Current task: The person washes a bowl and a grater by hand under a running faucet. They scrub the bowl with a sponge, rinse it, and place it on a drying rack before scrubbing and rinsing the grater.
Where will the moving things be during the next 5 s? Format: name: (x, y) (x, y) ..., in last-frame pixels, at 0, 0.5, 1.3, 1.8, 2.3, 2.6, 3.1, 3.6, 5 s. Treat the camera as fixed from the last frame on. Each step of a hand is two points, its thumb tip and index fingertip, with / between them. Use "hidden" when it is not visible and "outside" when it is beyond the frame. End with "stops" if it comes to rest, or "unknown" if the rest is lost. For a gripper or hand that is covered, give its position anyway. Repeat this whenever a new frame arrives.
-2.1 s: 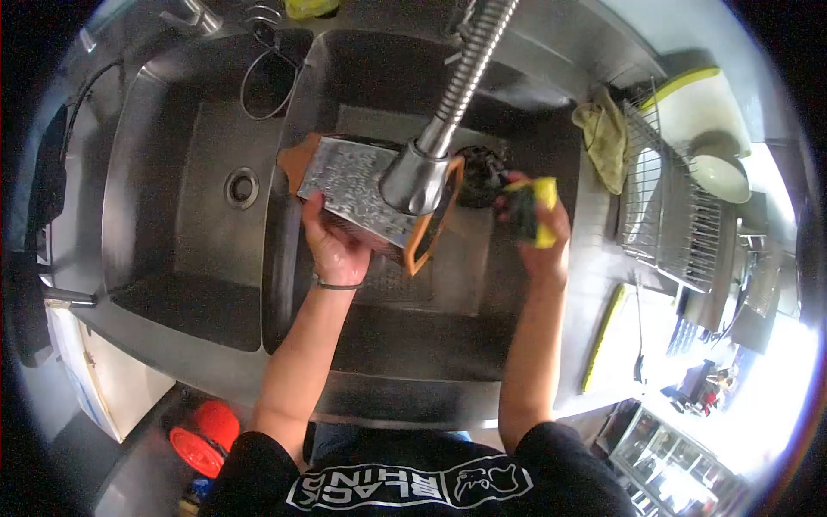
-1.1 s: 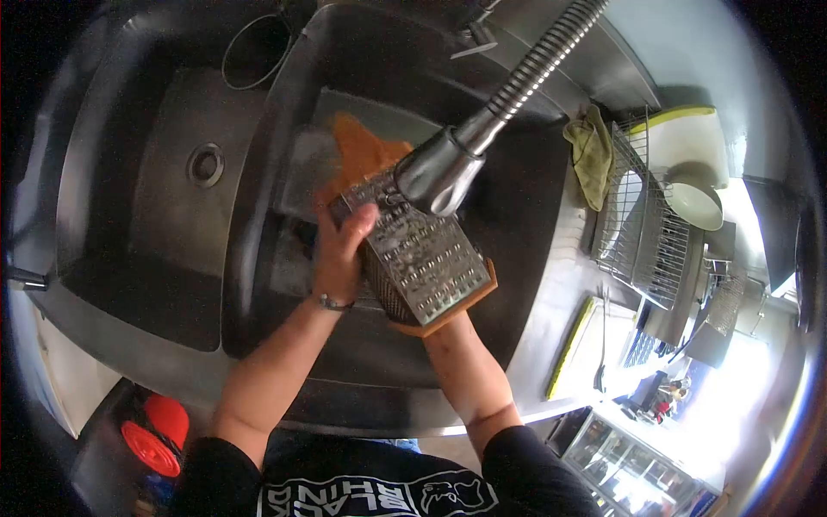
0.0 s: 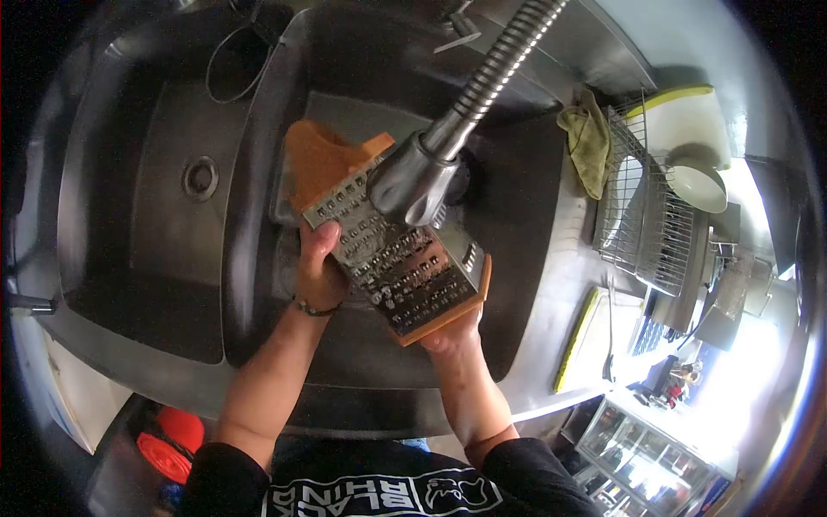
metal box grater with orange handle: (390, 246) (420, 239) (409, 259) (415, 265) (404, 247) (408, 254) (394, 258) (404, 265) (384, 248)
left hand: (323, 221)/(343, 182) (338, 204)/(365, 179) (363, 243)/(360, 189) (368, 263)/(364, 205) (324, 237)/(366, 205) (320, 203)/(362, 182) (337, 207)/(361, 189) (356, 227)/(358, 200) (363, 214)/(346, 207)
right hand: (478, 258)/(423, 238) (403, 305)/(423, 268) (475, 278)/(435, 250) (503, 257)/(452, 223) (460, 321)/(447, 282) (397, 329)/(399, 308) (467, 304)/(429, 264) (459, 282)/(418, 259) (422, 273)/(422, 260)

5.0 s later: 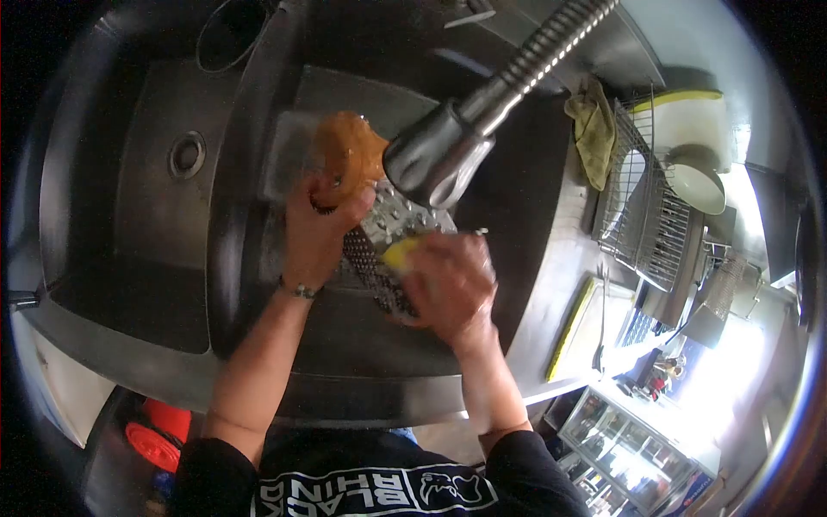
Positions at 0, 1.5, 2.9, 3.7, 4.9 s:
metal box grater with orange handle: (385, 230) (377, 238) (377, 246) (416, 233) (423, 241)
yellow and green sponge: (402, 253) (428, 297) (470, 328) hidden (494, 216)
left hand: (365, 192)/(344, 184) (335, 215)/(342, 166) (269, 199)/(323, 158) (340, 202)/(375, 186) (428, 278)/(393, 182)
right hand: (426, 258)/(428, 245) (425, 280)/(456, 237) (527, 288)/(466, 274) (422, 292)/(437, 269) (496, 234)/(504, 197)

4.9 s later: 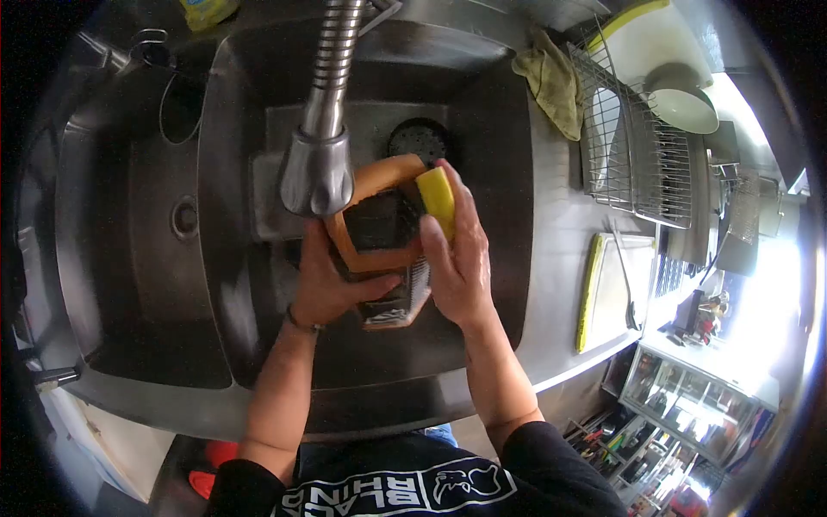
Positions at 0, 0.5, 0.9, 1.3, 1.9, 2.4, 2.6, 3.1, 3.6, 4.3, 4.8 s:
metal box grater with orange handle: (381, 243) (380, 274) (371, 265) (361, 223) (345, 260) (340, 271) (334, 265) (333, 255) (368, 228) (352, 239) (356, 249)
yellow and green sponge: (437, 200) (412, 229) (394, 233) (372, 252) (421, 229) (384, 253) (422, 202) (433, 315) hidden hidden hidden
left hand: (395, 277)/(341, 196) (412, 303)/(382, 209) (407, 301)/(369, 212) (379, 250)/(335, 202) (257, 247)/(301, 209) (249, 233)/(301, 206) (241, 228)/(289, 206) (226, 241)/(263, 196) (293, 223)/(328, 197) (307, 223)/(331, 206) (282, 239)/(326, 211)
right hand: (442, 218)/(443, 178) (390, 233)/(396, 197) (395, 207)/(407, 194) (350, 241)/(379, 216) (419, 249)/(422, 210) (387, 242)/(400, 217) (407, 217)/(417, 205) (479, 260)/(410, 265) (394, 289)/(393, 263) (417, 254)/(372, 245) (452, 252)/(394, 234)

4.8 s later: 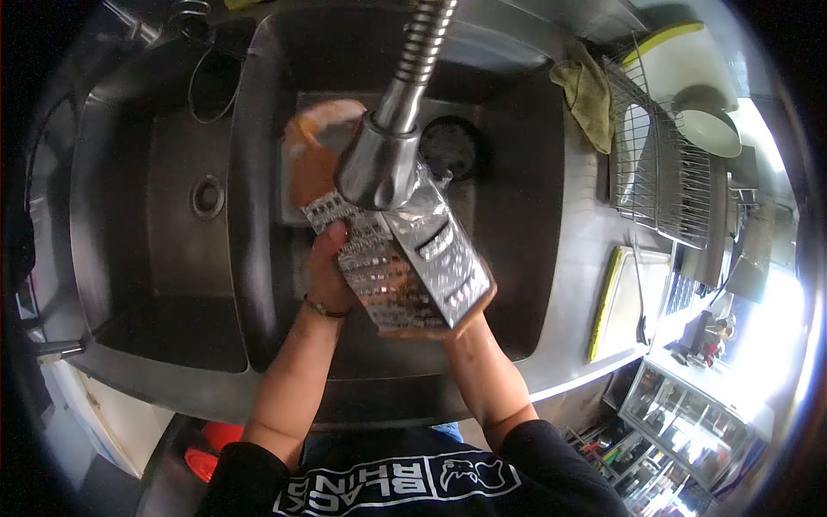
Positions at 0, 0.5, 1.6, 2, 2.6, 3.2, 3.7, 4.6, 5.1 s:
metal box grater with orange handle: (394, 243) (385, 245) (382, 228) (377, 218) (379, 217) (388, 228) (387, 224) (372, 208) (383, 214)
yellow and green sponge: hidden hidden (430, 293) (409, 301) (458, 285) hidden hidden hidden hidden
left hand: (320, 226)/(365, 202) (284, 226)/(335, 207) (317, 196)/(348, 183) (333, 201)/(338, 189) (317, 194)/(342, 173) (321, 190)/(373, 178) (368, 205)/(371, 191) (352, 190)/(332, 187) (338, 197)/(343, 175)
right hand: (481, 253)/(429, 230) (436, 275)/(421, 248) (465, 255)/(430, 248) (409, 261)/(406, 250) (489, 221)/(444, 222) (389, 284)/(381, 253) (381, 271)/(385, 233) (405, 271)/(403, 233) (468, 214)/(430, 207)

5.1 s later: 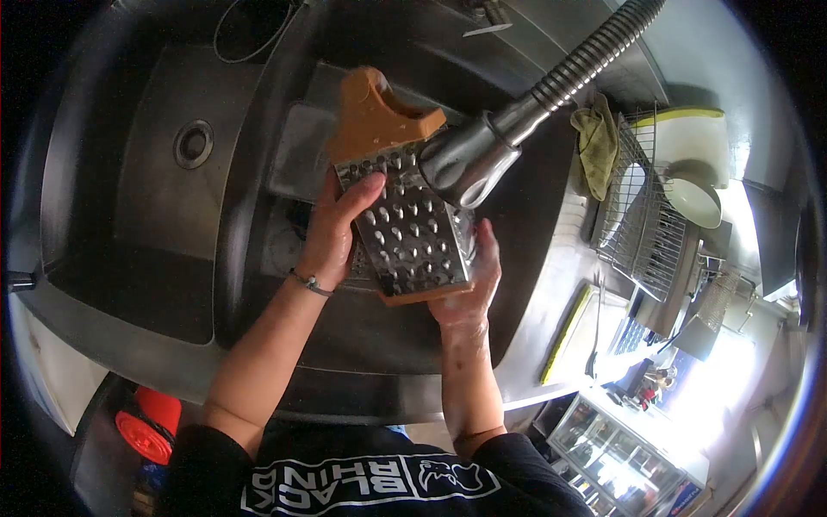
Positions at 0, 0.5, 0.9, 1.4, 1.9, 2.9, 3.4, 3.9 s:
metal box grater with orange handle: (403, 207) (422, 240) (425, 237) (403, 214) (410, 222) (383, 193) (379, 187) (364, 229)
left hand: (368, 178)/(368, 157) (414, 209)/(394, 179) (411, 209)/(393, 169) (369, 184)/(371, 167) (373, 186)/(371, 169) (378, 183)/(369, 166) (403, 188)/(355, 138) (387, 263)/(383, 164)
right hand: (481, 227)/(446, 212) (451, 235)/(423, 210) (463, 245)/(432, 215) (410, 249)/(398, 221) (395, 255)/(389, 218) (446, 235)/(432, 249) (469, 159)/(477, 145) (374, 148)/(374, 172)

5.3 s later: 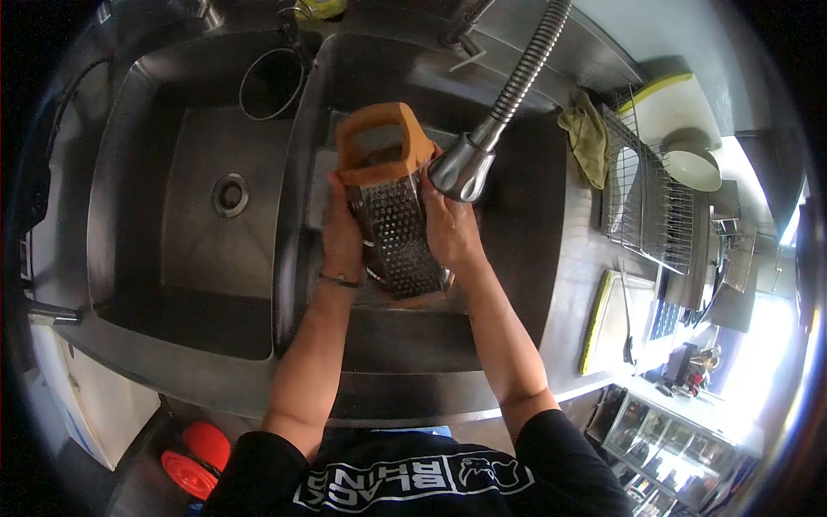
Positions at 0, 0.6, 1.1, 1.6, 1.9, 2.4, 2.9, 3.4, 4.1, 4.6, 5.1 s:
metal box grater with orange handle: (392, 217) (383, 218) (396, 223) (392, 218) (383, 204) (427, 216) (403, 202) (406, 206) (409, 205) (394, 194) (377, 172)
left hand: (325, 174)/(361, 171) (328, 176)/(370, 163) (327, 169)/(377, 170) (342, 177)/(380, 172) (335, 185)/(372, 173) (388, 189)/(395, 179) (348, 176)/(383, 175) (391, 204)/(391, 184) (367, 187)/(405, 181) (332, 173)/(384, 174) (322, 179)/(362, 163)
right hand: (418, 182)/(427, 158) (376, 204)/(390, 142) (412, 223)/(438, 161) (402, 206)/(425, 182) (392, 198)/(435, 133) (481, 195)/(471, 169) (424, 220)/(450, 175) (430, 234)/(440, 193) (479, 194)/(479, 171) (444, 181)/(438, 156) (433, 193)/(429, 194)

